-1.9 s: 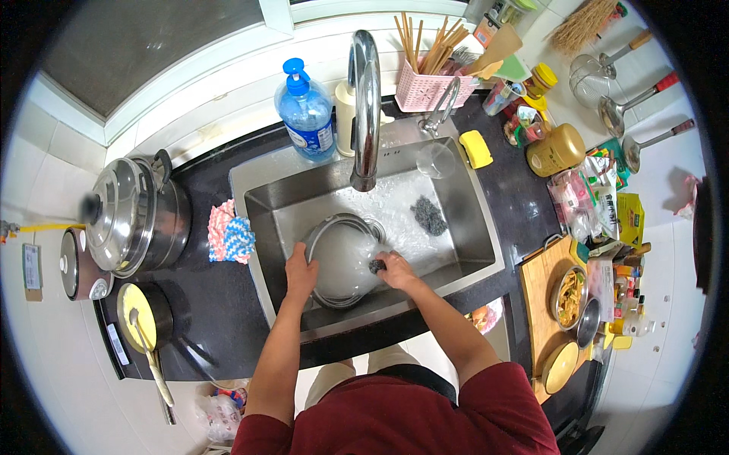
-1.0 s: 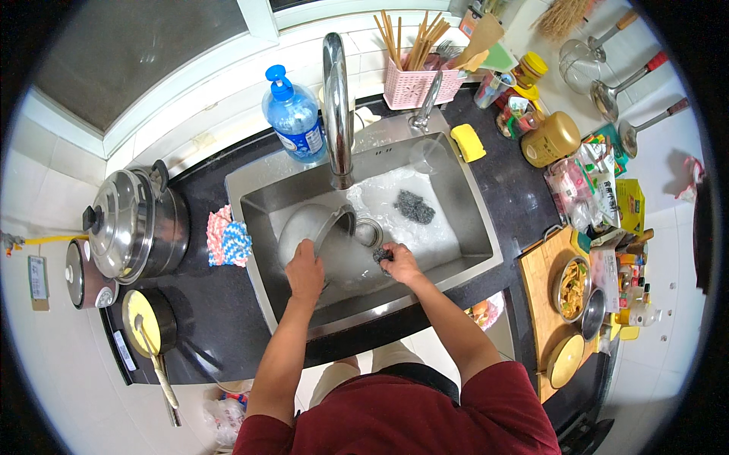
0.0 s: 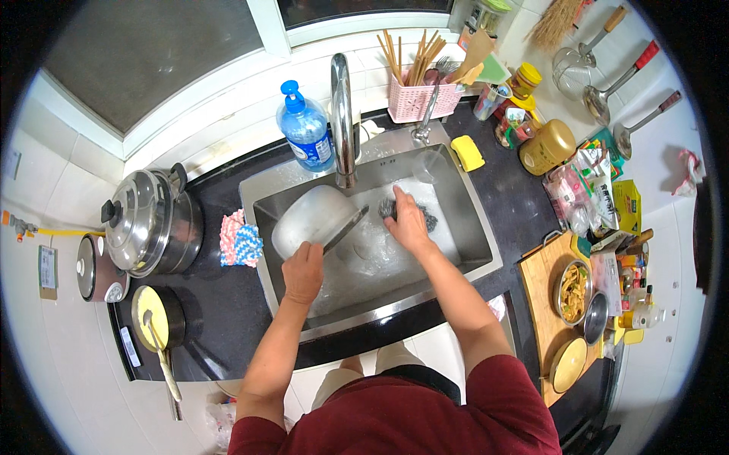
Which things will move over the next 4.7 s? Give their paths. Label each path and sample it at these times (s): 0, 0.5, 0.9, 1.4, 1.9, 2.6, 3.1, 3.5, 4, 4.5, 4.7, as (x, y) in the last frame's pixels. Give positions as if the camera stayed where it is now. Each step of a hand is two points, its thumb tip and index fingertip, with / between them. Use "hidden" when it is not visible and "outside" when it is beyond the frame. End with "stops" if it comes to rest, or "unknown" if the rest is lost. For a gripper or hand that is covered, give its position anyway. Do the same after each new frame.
metal rice cooker inner pot: (317, 224) (333, 251) (333, 247) (343, 265) stops
small steel wool scrubber: (388, 209) (385, 193) (382, 182) (344, 263) (333, 285) (322, 277) (332, 264) (339, 254) (349, 241) (331, 248) (322, 252)
left hand: (316, 254)/(316, 251) (297, 263)/(292, 262) (297, 251)/(296, 258) (311, 268)/(311, 271) (302, 263)/(305, 274) (301, 263)/(303, 272) (299, 266)/(301, 275) (296, 266)/(296, 275) (297, 265)/(300, 275) (300, 262)/(303, 271) (297, 261)/(303, 267)
right hand: (391, 219)/(399, 187) (384, 151)/(386, 127) (387, 195)/(390, 168) (345, 267)/(343, 257) (338, 290)/(331, 287) (327, 285)/(317, 283) (320, 263)/(318, 263) (352, 286)/(348, 281) (355, 234)/(351, 232) (362, 284)/(359, 279) (330, 261)/(320, 247)

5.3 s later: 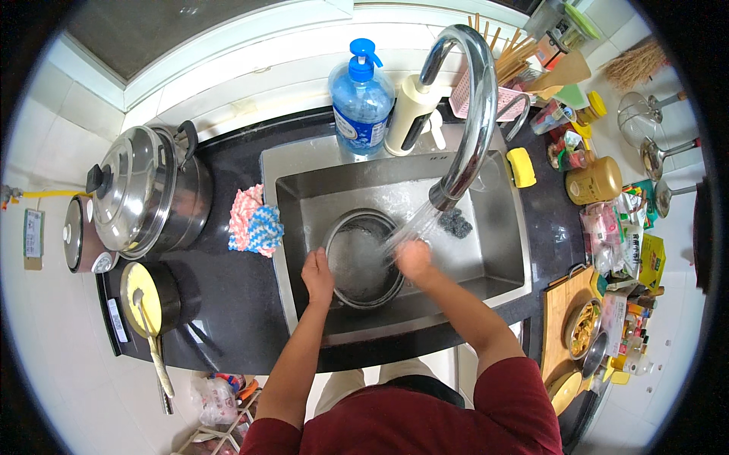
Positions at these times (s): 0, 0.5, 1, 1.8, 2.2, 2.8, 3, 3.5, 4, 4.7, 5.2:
metal rice cooker inner pot: (364, 258) (365, 242) (367, 248) (362, 253) (362, 242) (365, 263) stops
small steel wool scrubber: (352, 249) (353, 252) (385, 249) (361, 293) (364, 284) (364, 251) (364, 243) (349, 240) (368, 244) hidden hidden
right hand: (400, 257)/(402, 250) (349, 264)/(350, 245) (392, 260)/(386, 249) (359, 295)/(354, 283) (373, 297)/(364, 290) (363, 231)/(359, 220) (369, 255)/(363, 248) (352, 251)/(348, 242) (366, 259)/(362, 251) (344, 288)/(340, 286) (371, 287)/(372, 280)

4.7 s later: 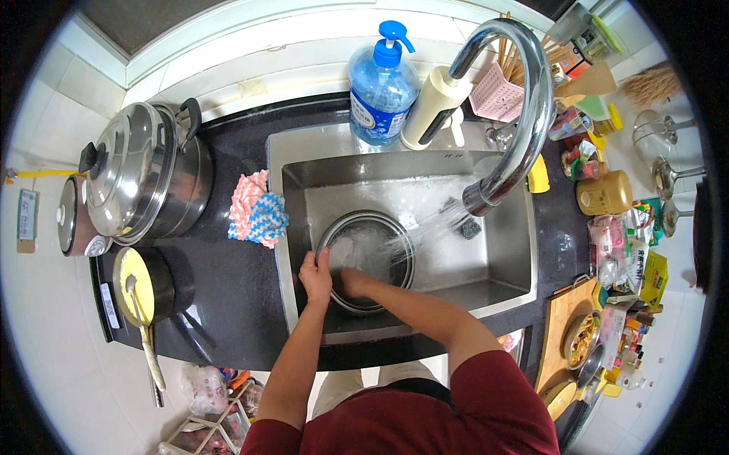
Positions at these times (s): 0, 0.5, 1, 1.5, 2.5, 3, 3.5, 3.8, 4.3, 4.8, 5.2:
metal rice cooker inner pot: (366, 262) (363, 261) (364, 257) (364, 259) (368, 260) (376, 261) (374, 261) (373, 261) (358, 260) (350, 230) (366, 242)
small steel wool scrubber: hidden hidden hidden hidden (385, 265) hidden hidden hidden hidden (407, 233) (368, 243)
left hand: (324, 250)/(322, 261) (323, 252)/(318, 263) (323, 249)/(320, 262) (335, 269)/(307, 254) (328, 248)/(320, 232) (339, 243)/(333, 229) (339, 240)/(331, 226) (337, 243)/(327, 233) (353, 241)/(343, 233) (379, 260)/(374, 250) (336, 229)/(327, 222)
right hand: (343, 282)/(340, 280) (372, 283)/(372, 276) (334, 286)/(330, 279) (360, 298)/(363, 294) (378, 286)/(375, 278) (383, 259)/(385, 253) (349, 290)/(345, 290) (400, 225)/(391, 220) (367, 279)/(366, 274) (399, 253)/(399, 247) (371, 254)/(365, 245)

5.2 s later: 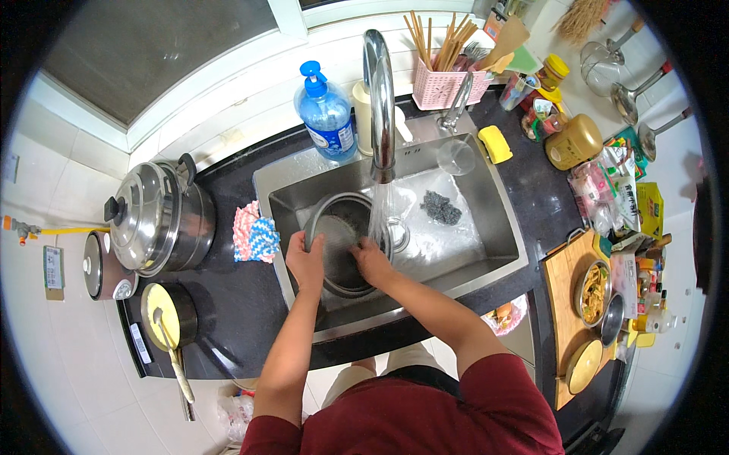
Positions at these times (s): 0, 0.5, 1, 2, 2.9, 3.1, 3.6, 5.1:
metal rice cooker inner pot: (347, 243) (364, 241) (369, 245) (353, 243) (361, 248) (357, 244) (361, 245) (358, 253)
small steel wool scrubber: (357, 247) hidden hidden hidden (337, 227) (353, 263) (331, 251) (366, 219)
left hand: (320, 237)/(312, 233) (325, 246)/(320, 232) (328, 245)/(327, 240) (310, 239)/(312, 235) (316, 239)/(317, 236) (313, 239)/(315, 236) (317, 238)/(318, 236) (318, 246)/(319, 245)
right hand: (361, 256)/(354, 249) (329, 246)/(322, 240) (337, 233)/(333, 232) (325, 271)/(316, 269) (343, 238)/(335, 232) (355, 267)/(349, 261) (339, 260)/(331, 253) (369, 208)/(361, 208)

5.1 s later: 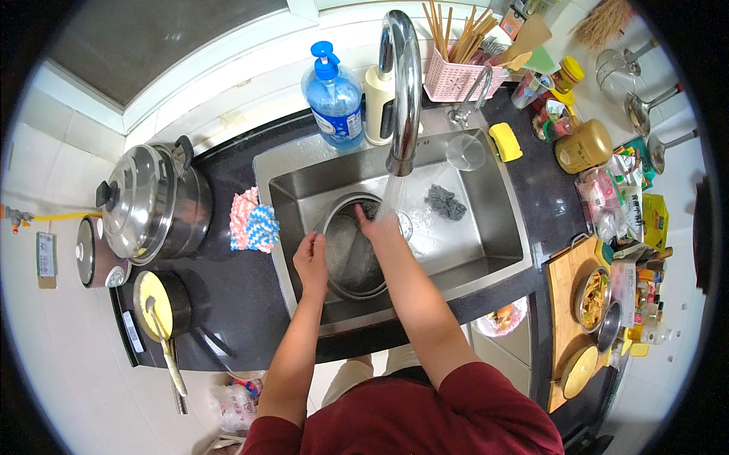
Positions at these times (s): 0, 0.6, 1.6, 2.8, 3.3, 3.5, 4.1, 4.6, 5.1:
metal rice cooker inner pot: (361, 246) (363, 248) (372, 241) (396, 246) (377, 238) (370, 238) (341, 228) (353, 218) (364, 227)
small steel wool scrubber: (370, 210) (345, 220) hidden hidden hidden hidden (464, 155) stops
white faucet lever handle: (419, 127) (419, 127) (419, 127) (419, 127) (417, 114) (417, 105) stops
left hand: (320, 237)/(321, 235) (319, 232)/(322, 230) (338, 223)/(336, 222) (352, 252)/(349, 243) (336, 257)/(333, 249) (332, 249)/(329, 244) (344, 268)/(341, 268) (354, 280)/(349, 272) (270, 223)/(259, 207)
right hand: (373, 199)/(365, 198) (365, 236)/(357, 229) (339, 253)/(336, 249) (459, 141)/(464, 127) (416, 131)/(416, 126) (421, 113)/(424, 103) (399, 223)/(392, 232) (406, 213)/(392, 212) (419, 208)/(405, 211)

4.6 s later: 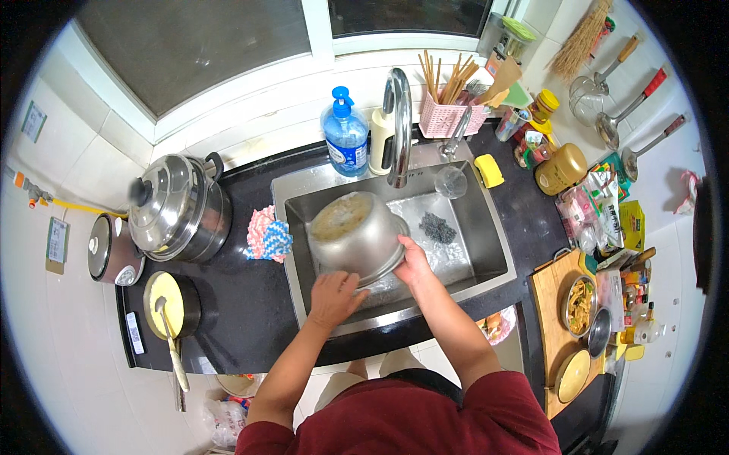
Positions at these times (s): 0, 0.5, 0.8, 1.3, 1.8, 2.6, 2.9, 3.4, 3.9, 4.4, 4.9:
metal rice cooker inner pot: (355, 237) (365, 245) (370, 243) (360, 243) (357, 261) (367, 264) (364, 257) (375, 260) (351, 256) (385, 250) (368, 247)
left hand: (357, 286)/(353, 278) (282, 239)/(273, 224) (284, 241)/(271, 227) (321, 262)/(332, 259) (312, 264)/(319, 264) (336, 261)/(337, 263) (345, 259)/(343, 263) (353, 255)/(348, 260) (329, 252)/(329, 253) (390, 263)/(376, 258) (380, 292)/(383, 286)
right hand: (401, 232)/(389, 232) (412, 228)/(400, 232) (413, 233)/(400, 235) (403, 248)/(392, 249) (410, 158)/(419, 140) (405, 184)/(414, 159) (367, 252)/(376, 231) (359, 247)/(364, 234) (384, 246)/(387, 246) (409, 166)/(416, 160) (411, 159)/(412, 166)

